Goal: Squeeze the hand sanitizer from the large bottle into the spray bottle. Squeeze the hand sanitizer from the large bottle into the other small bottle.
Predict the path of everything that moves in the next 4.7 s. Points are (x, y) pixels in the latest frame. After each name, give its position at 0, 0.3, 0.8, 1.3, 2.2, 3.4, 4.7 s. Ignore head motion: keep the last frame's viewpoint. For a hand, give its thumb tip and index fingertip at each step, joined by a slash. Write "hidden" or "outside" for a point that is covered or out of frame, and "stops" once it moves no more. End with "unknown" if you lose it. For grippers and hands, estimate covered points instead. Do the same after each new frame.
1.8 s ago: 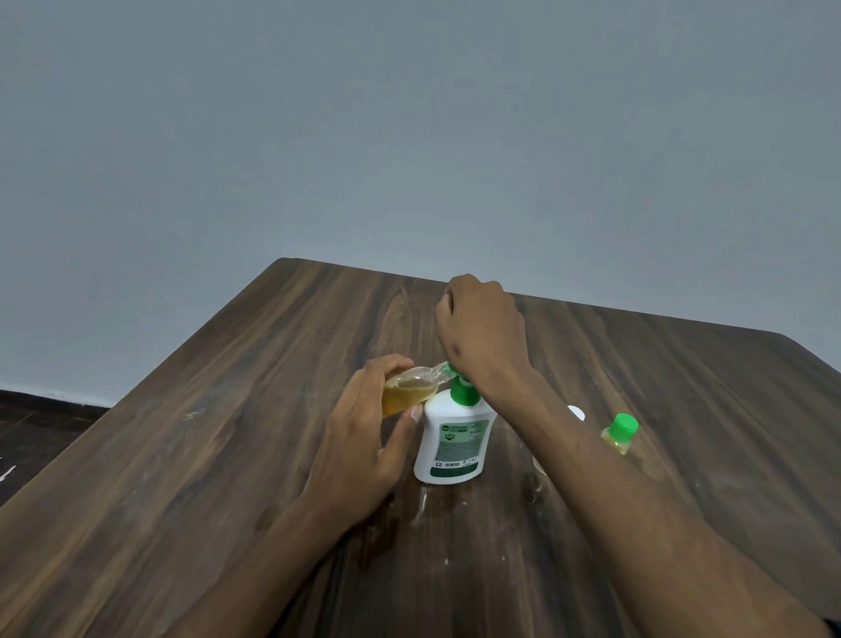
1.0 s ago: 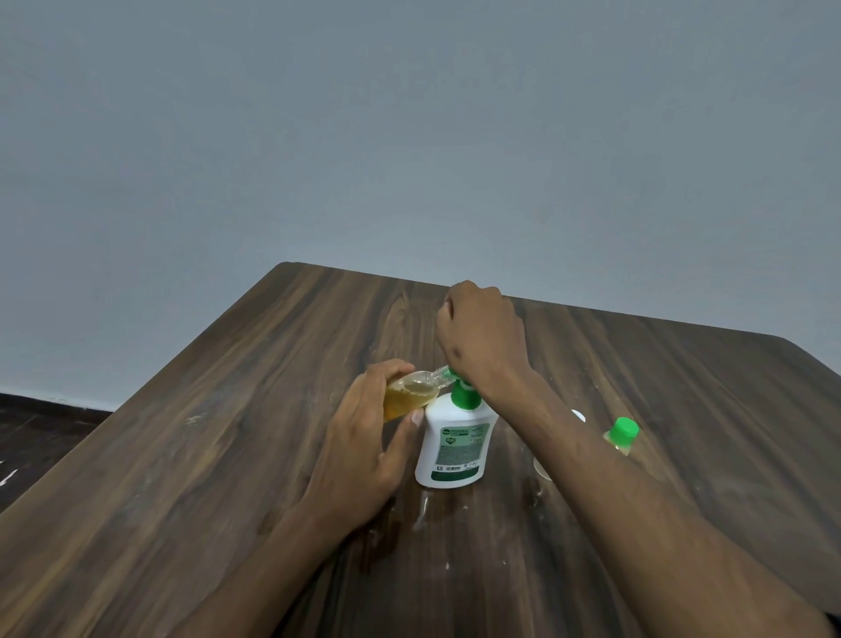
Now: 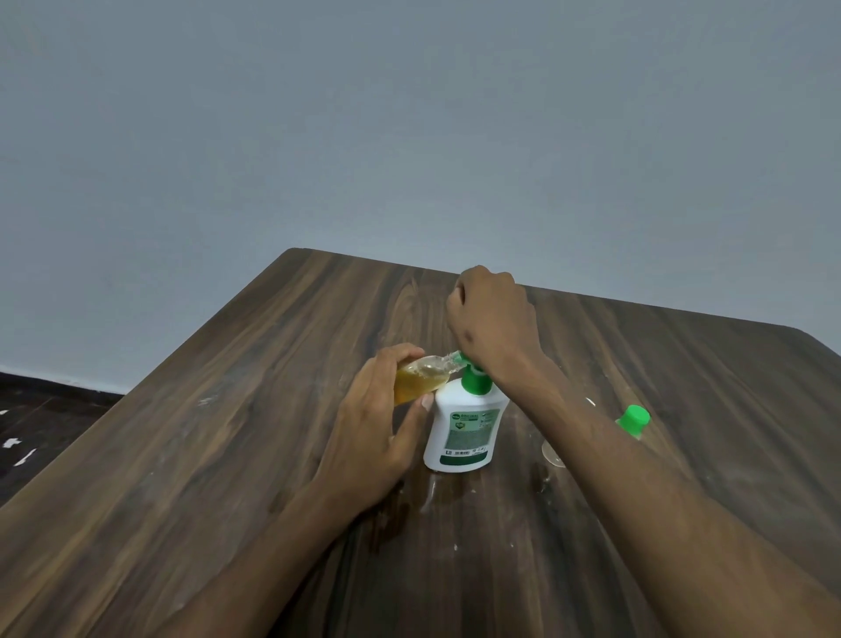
small clear spray bottle with yellow liquid: (420, 376) (421, 379) (407, 383) (389, 381) (596, 481) (598, 467) (597, 473)
white pump head with dip tube: hidden hidden hidden (660, 508) (660, 508) (709, 462) (618, 423)
left hand: (429, 394)/(424, 357) (428, 395)/(422, 359) (424, 392)/(411, 374) (407, 385)/(390, 372) (609, 500)/(589, 470) (605, 483)/(584, 450) (603, 481)/(590, 455)
right hand: (468, 285)/(467, 307) (468, 282)/(467, 302) (470, 271)/(472, 296) (520, 222)/(519, 234) (706, 436)/(689, 426) (695, 456)/(717, 448) (604, 432)/(606, 411)

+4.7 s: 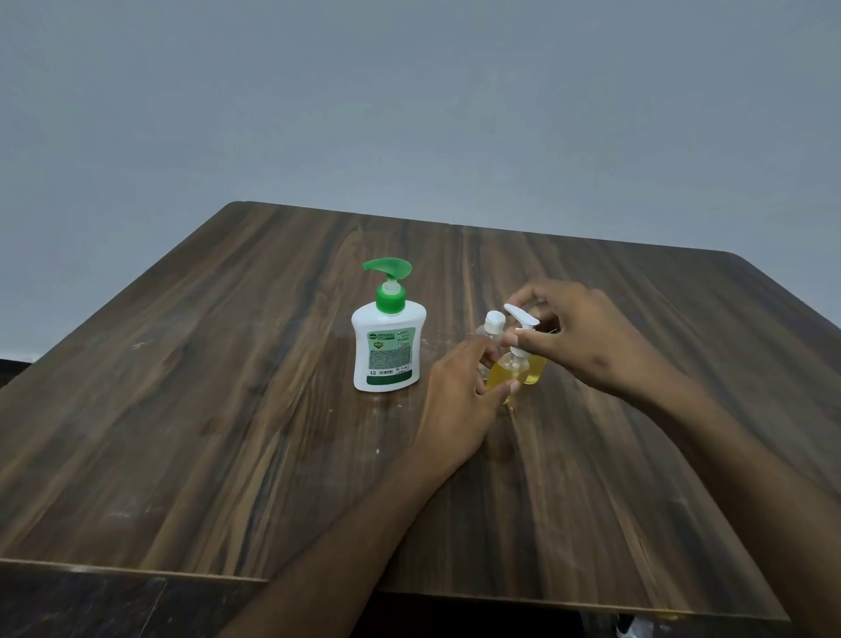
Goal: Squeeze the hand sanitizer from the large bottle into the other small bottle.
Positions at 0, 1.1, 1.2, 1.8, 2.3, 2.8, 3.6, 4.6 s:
white pump head with dip tube: (522, 329) (526, 350) (526, 350) (524, 349) (519, 347) (537, 344) stops
small clear plastic bottle: (488, 341) (488, 341) (488, 341) (488, 341) (488, 341) (488, 341) (487, 339) (489, 427)
small white screw cap: (494, 321) (494, 321) (494, 321) (494, 321) (494, 321) (494, 321) (491, 316) (502, 385)
left hand: (514, 384)/(502, 362) (512, 385)/(509, 362) (513, 385)/(508, 363) (514, 384)/(508, 361) (507, 384)/(506, 362) (522, 389)/(519, 362) (504, 388)/(499, 367) (504, 462)/(486, 407)
right hand: (506, 336)/(509, 317) (522, 363)/(496, 338) (523, 361)/(501, 353) (522, 356)/(507, 336) (506, 342)/(528, 336) (522, 347)/(559, 337) (490, 317)/(485, 315) (470, 367)/(518, 392)

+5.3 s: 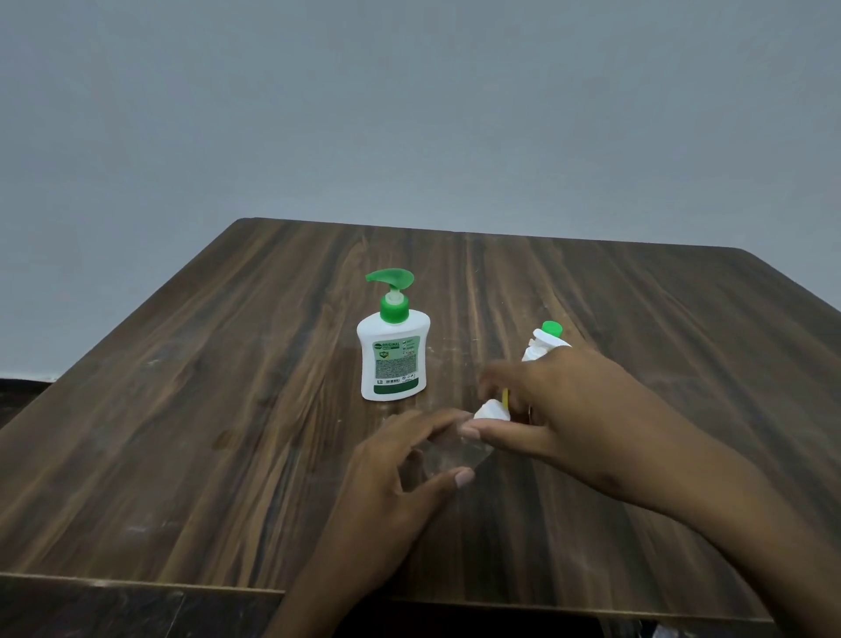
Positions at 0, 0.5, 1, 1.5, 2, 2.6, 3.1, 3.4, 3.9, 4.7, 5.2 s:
small clear plastic bottle: (455, 450) (445, 457) (297, 336) (320, 337) (336, 309) stops
small white screw cap: (490, 414) (535, 420) (588, 427) (573, 424) (573, 424) (573, 424) hidden hidden hidden hidden hidden
left hand: (464, 465)/(467, 416) (442, 474)/(451, 425) (305, 346)/(300, 322) (337, 343)/(319, 318) (346, 320)/(331, 290) (343, 321)/(335, 284) (337, 316)/(334, 276) (336, 319)/(325, 289) (335, 320)/(326, 294) stops
right hand: (463, 424)/(492, 413) (514, 432)/(515, 435) (572, 423)/(591, 428) (573, 417)/(585, 411) (440, 173)/(432, 188) (397, 226)/(381, 245) (388, 237)/(381, 257) (385, 235)/(380, 255) (388, 235)/(380, 256) (392, 244)/(383, 247) (390, 247)/(382, 245)

